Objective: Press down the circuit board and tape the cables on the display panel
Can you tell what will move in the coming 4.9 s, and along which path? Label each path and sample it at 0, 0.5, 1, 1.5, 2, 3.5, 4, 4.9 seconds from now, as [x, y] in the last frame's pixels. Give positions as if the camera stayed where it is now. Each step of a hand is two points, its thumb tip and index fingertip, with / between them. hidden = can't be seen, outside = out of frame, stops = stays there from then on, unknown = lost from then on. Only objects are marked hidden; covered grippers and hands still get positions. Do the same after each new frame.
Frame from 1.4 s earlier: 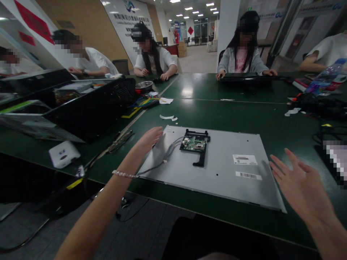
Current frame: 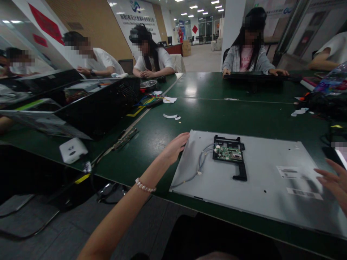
green circuit board in black bracket: [228, 151] [228, 151] [228, 151] [228, 151] [228, 151] [248, 166] stops
left hand: [190, 136]/[191, 135] [190, 139]/[190, 135] [154, 131]/[148, 125] [137, 132]/[126, 129] [207, 152]/[208, 133] [220, 164]/[221, 138] [137, 134]/[132, 130] [194, 153]/[193, 142]
right hand: [314, 176]/[325, 161] [304, 179]/[317, 164] [310, 187]/[312, 171] [308, 185]/[309, 173] [273, 174]/[274, 154] [262, 178]/[264, 149] [269, 165]/[268, 146] [300, 159]/[305, 149]

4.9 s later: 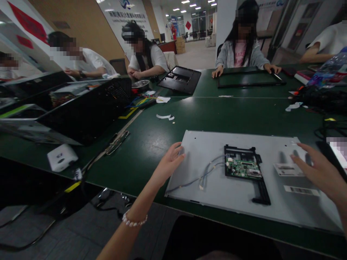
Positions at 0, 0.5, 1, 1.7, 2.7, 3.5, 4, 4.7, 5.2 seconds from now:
short white tape strip: [171, 118] hidden hidden [171, 114] [169, 115] hidden hidden [241, 145] [241, 145]
left hand: [185, 155]/[184, 144] [176, 117]/[173, 116] [173, 114]/[169, 114] [169, 118]/[169, 117] [168, 121]/[167, 117] [227, 136]/[228, 137] [242, 146]/[239, 150] [188, 112]/[188, 109] [166, 118]/[166, 118]
right hand: [292, 156]/[297, 145] [283, 158]/[287, 147] [283, 155]/[289, 143] [284, 157]/[289, 144] [283, 158]/[286, 147] [283, 159]/[285, 148] [283, 159]/[284, 148] stops

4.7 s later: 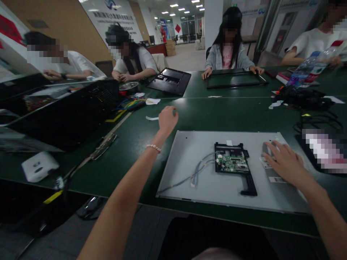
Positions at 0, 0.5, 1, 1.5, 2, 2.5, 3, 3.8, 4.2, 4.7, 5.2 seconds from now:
long white tape strip: [152, 118] [158, 118] [158, 118] [174, 130] [205, 152] [202, 162] [203, 168] [201, 168] [201, 169] [202, 169] [200, 166]
left hand: [177, 113]/[177, 110] [156, 120]/[156, 121] [160, 118]/[156, 120] [167, 120]/[166, 121] [200, 160]/[202, 162] [198, 176]/[204, 171] [202, 182]/[204, 177] [202, 173]/[203, 169] [203, 176]/[203, 168] [197, 165]/[199, 161] [182, 133]/[178, 126]

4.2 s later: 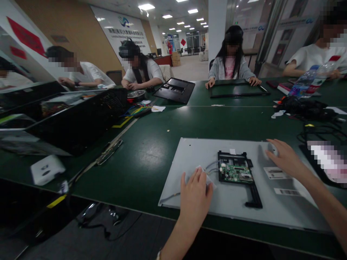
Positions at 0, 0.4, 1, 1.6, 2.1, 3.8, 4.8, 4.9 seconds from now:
long white tape strip: [207, 177] [208, 176] [212, 168] stops
left hand: [207, 184]/[207, 176] [202, 173]/[204, 169] [187, 140]/[184, 133] [184, 137]/[183, 133] [184, 136]/[183, 134] [174, 134]/[177, 132] [183, 143]/[179, 132] [188, 158]/[183, 142]

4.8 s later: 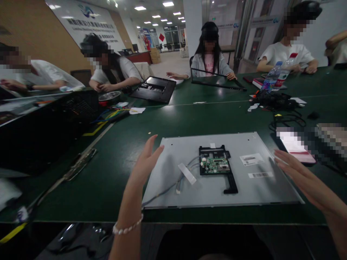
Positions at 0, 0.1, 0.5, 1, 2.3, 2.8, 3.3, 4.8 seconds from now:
silver display panel: [216, 167] [216, 167] [216, 169] [216, 169] [202, 162] [197, 161] [195, 160] hidden
long white tape strip: [187, 173] [187, 173] [187, 173] [187, 173] [187, 173] [187, 173] [187, 173] [163, 167]
left hand: [164, 147]/[159, 137] [169, 162]/[164, 147] [205, 207]/[210, 193] [210, 204]/[212, 191] [193, 189]/[185, 179] [185, 186]/[179, 179] [187, 181]/[177, 176] [165, 167]/[160, 163]
right hand: [280, 164]/[276, 152] [285, 165]/[279, 153] [294, 164]/[285, 152] [291, 165]/[282, 151] [253, 203]/[234, 170] [244, 199]/[228, 171] [240, 197]/[225, 172] unknown

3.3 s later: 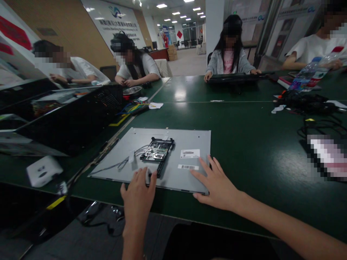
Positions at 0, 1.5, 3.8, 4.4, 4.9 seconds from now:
silver display panel: [160, 157] hidden [160, 161] [160, 160] [163, 163]
long white tape strip: [132, 157] [133, 159] [154, 124] stops
left hand: [153, 174]/[148, 169] [139, 159]/[138, 155] [118, 144]/[119, 142] [121, 144]/[122, 142] [122, 140]/[123, 140]

